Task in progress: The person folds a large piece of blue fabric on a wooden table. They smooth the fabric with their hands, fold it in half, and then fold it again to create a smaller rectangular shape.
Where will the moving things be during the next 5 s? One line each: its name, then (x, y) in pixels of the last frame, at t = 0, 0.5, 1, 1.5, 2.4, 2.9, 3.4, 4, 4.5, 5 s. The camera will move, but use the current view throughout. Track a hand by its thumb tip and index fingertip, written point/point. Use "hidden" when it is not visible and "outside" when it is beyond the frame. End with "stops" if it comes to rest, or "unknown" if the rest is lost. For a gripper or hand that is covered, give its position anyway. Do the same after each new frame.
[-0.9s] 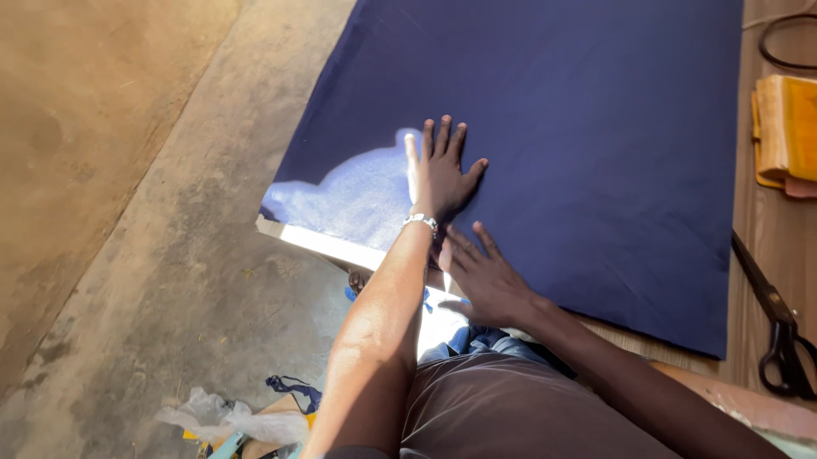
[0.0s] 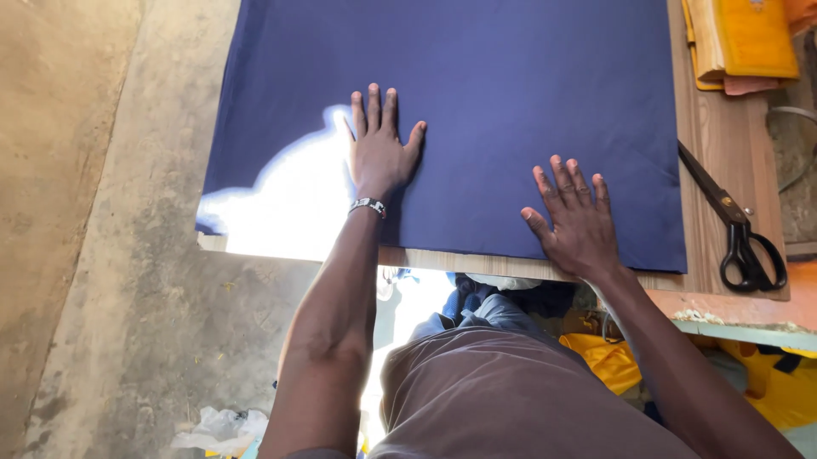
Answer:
left hand: (422, 122)/(389, 91) (427, 124)/(394, 94) (427, 124)/(394, 93) (427, 120)/(395, 88) (428, 120)/(396, 87) (521, 132)/(495, 86) (581, 179)/(545, 130) (578, 185)/(545, 139) stops
right hand: (527, 214)/(537, 170) (532, 235)/(538, 198) (596, 197)/(624, 162) (599, 194)/(628, 160) (607, 191)/(634, 160) stops

